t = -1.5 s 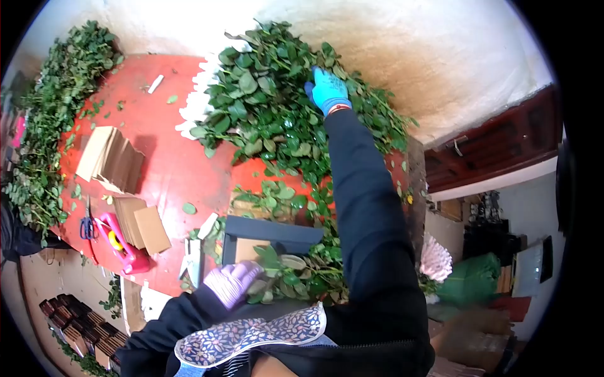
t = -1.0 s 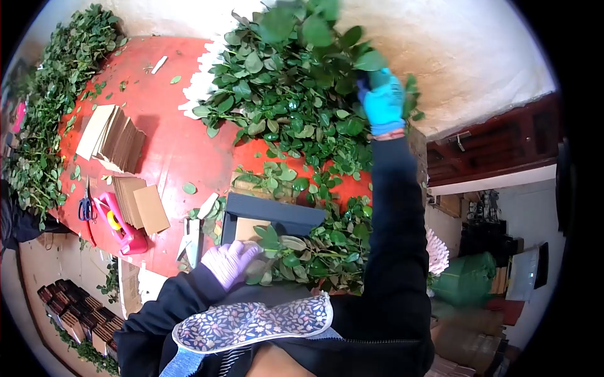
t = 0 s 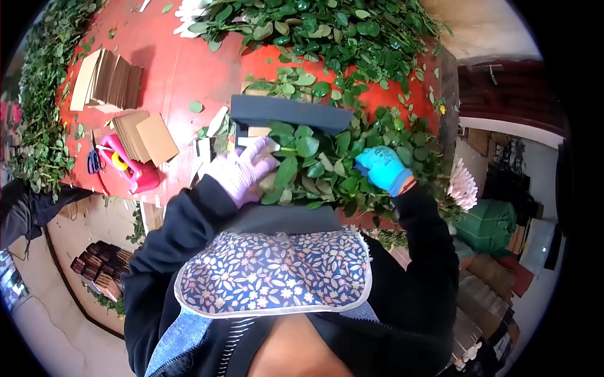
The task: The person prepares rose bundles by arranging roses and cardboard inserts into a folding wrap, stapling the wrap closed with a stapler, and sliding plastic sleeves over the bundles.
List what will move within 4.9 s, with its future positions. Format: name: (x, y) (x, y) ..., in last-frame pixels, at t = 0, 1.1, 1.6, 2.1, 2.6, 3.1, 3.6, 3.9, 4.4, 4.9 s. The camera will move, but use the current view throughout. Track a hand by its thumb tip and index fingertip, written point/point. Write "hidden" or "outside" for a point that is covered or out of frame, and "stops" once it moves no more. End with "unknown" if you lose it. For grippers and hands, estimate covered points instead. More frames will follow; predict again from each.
long-stemmed leafy rose: hidden outside outside (332, 143) (336, 158) (344, 151) (346, 150) (351, 154) (356, 159) (341, 157)
white net bud sleeve: hidden hidden hidden (165, 184) (241, 139) (250, 133) (264, 135) (277, 151) (264, 144) (268, 151)
left hand: (256, 196)/(275, 160) (247, 176)/(264, 168) (257, 202)/(273, 168) (249, 196)/(267, 166) (255, 202)/(272, 165) (255, 205)/(273, 166) (255, 203)/(273, 167) (253, 202)/(270, 167) (259, 214)/(279, 175) (245, 176)/(249, 161)
right hand: (364, 165)/(361, 165) outside outside (371, 149)/(362, 125) (364, 161)/(358, 143) (397, 136)/(391, 125) (304, 146)/(294, 131) (336, 151)/(323, 138) (304, 151)/(309, 150) (309, 158)/(304, 148)

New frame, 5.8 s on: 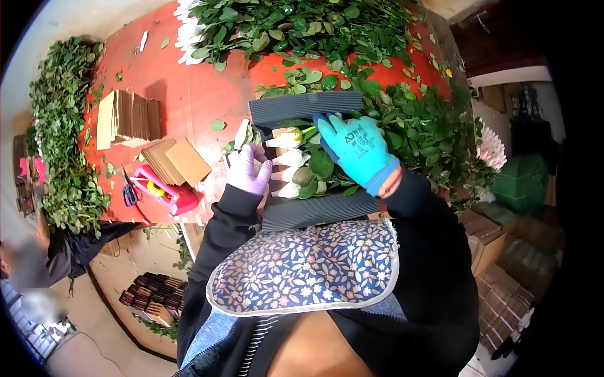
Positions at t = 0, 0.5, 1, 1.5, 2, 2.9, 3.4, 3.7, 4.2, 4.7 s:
long-stemmed leafy rose: (349, 127) (356, 118) (363, 119) (363, 119) (363, 119) (363, 119) hidden hidden hidden hidden
white net bud sleeve: (281, 141) (277, 143) (244, 160) hidden hidden hidden hidden hidden hidden hidden
white net bud sleeve: (287, 190) (287, 190) (287, 190) (287, 190) (287, 190) (287, 190) (290, 191) (250, 185) hidden hidden
left hand: (266, 162)/(262, 152) (274, 146)/(279, 143) (224, 156)/(228, 157) (266, 164)/(264, 164) (284, 178)/(280, 176) (232, 215)/(231, 206) (280, 190)/(279, 186) (237, 191)/(231, 190) (272, 205)/(288, 196) (284, 201)/(295, 195)
right hand: (333, 138)/(325, 120) (317, 144)/(319, 142) (319, 145)/(319, 137) (327, 158)/(317, 147) (325, 176)/(326, 168) (337, 178)/(331, 158) (313, 188)/(318, 182) (314, 189)/(322, 185) (315, 189)/(323, 184) (313, 180)/(318, 175)

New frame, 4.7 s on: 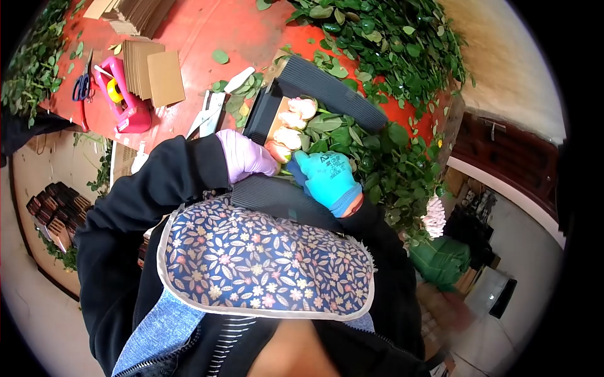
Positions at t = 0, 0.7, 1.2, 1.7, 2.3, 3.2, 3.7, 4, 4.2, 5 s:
brown cardboard insert: (165, 78) (165, 78) (165, 78) (165, 78) (165, 78) (165, 78) (165, 78) (165, 78) (165, 78) (143, 64)
left hand: (258, 175)/(272, 173) (278, 161)/(297, 148) (277, 158)/(290, 151) (277, 162)/(295, 152) (280, 163)/(298, 135) (271, 120)/(281, 103) (257, 147)/(267, 124) (262, 150)/(268, 124) (254, 131)/(261, 113) (131, 74)/(126, 52)
right hand: (296, 167)/(302, 165) (314, 152)/(317, 149) (312, 156)/(314, 145) (318, 144)/(319, 134) (318, 135)/(313, 118) (316, 132)/(320, 110) (321, 141)/(328, 126) (315, 138)/(323, 127) (319, 139)/(325, 126) (320, 143)/(323, 126)

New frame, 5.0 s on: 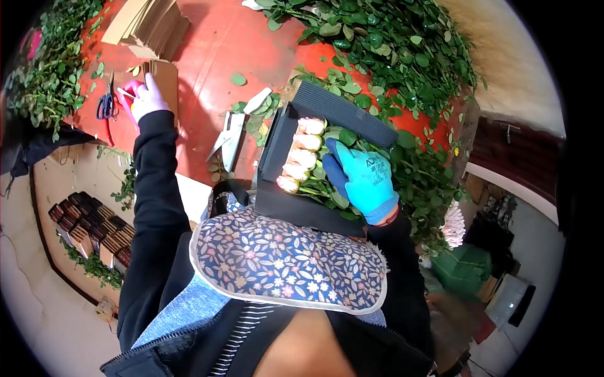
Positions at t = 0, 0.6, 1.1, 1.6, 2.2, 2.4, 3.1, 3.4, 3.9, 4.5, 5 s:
brown cardboard insert: (164, 87) (216, 116) (256, 159) (266, 159) (262, 163) (228, 144) (227, 154) (213, 160) (204, 159) (205, 142) (326, 148)
left hand: (154, 96)/(147, 75) (210, 116)/(217, 91) (265, 127)/(276, 144) (274, 126)/(285, 143) (263, 124)/(276, 137) (236, 116)/(249, 124) (233, 129)/(244, 138) (206, 126)/(233, 138) (200, 136)/(219, 139) (200, 139)/(203, 135) (315, 138)/(321, 131)
right hand: (331, 160)/(333, 144) (340, 164)/(340, 148) (318, 169)/(337, 144) (314, 167)/(337, 150) (325, 165)/(344, 157) (329, 155)/(330, 149) (341, 164)/(347, 150) (317, 188)/(327, 179) (340, 191)/(330, 180) (336, 179)/(335, 167) (339, 168)/(335, 166)

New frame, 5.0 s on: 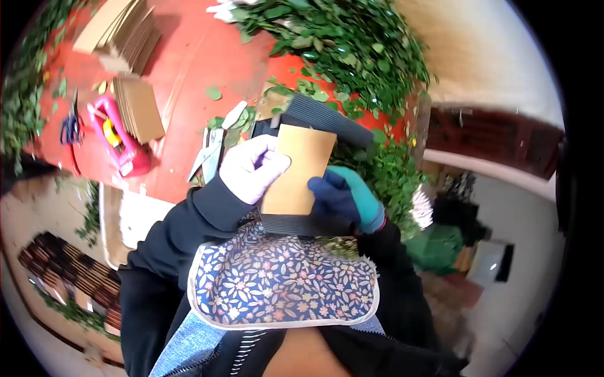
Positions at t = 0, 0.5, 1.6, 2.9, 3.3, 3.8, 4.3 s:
black corrugated wrap: (316, 165) (316, 165) (316, 165) (288, 161) (311, 167) (302, 165) (292, 160)
brown cardboard insert: (298, 171) (294, 163) (288, 164) (286, 145) (274, 129) stops
left hand: (285, 161)/(289, 152) (242, 151)/(242, 146) (264, 143)/(257, 145) (266, 151)/(262, 141) (275, 193)/(281, 162) (262, 186)/(270, 153) (252, 181)/(259, 150)
right hand: (311, 186)/(306, 185) (301, 165)/(299, 179) (296, 160)/(295, 174) (300, 168)/(303, 165) (295, 158)/(297, 154) (311, 230)/(304, 223) (382, 199)/(383, 188)

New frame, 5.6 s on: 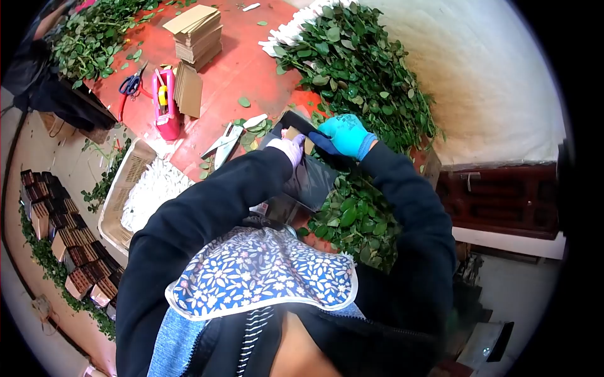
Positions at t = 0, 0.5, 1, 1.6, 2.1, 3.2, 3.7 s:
black corrugated wrap: (307, 165) (294, 160) (293, 165) stops
left hand: (302, 146)/(300, 138) (276, 160)/(266, 136) (267, 156)/(262, 135) (266, 144)/(266, 144) (254, 158)/(254, 158) (267, 151)/(254, 155) (244, 135)/(240, 139)
right hand: (313, 137)/(327, 138) (306, 164)/(307, 164) (303, 168)/(306, 167) (299, 172)/(300, 166) (297, 168)/(282, 148) (294, 173)/(292, 149) (285, 181)/(286, 156)

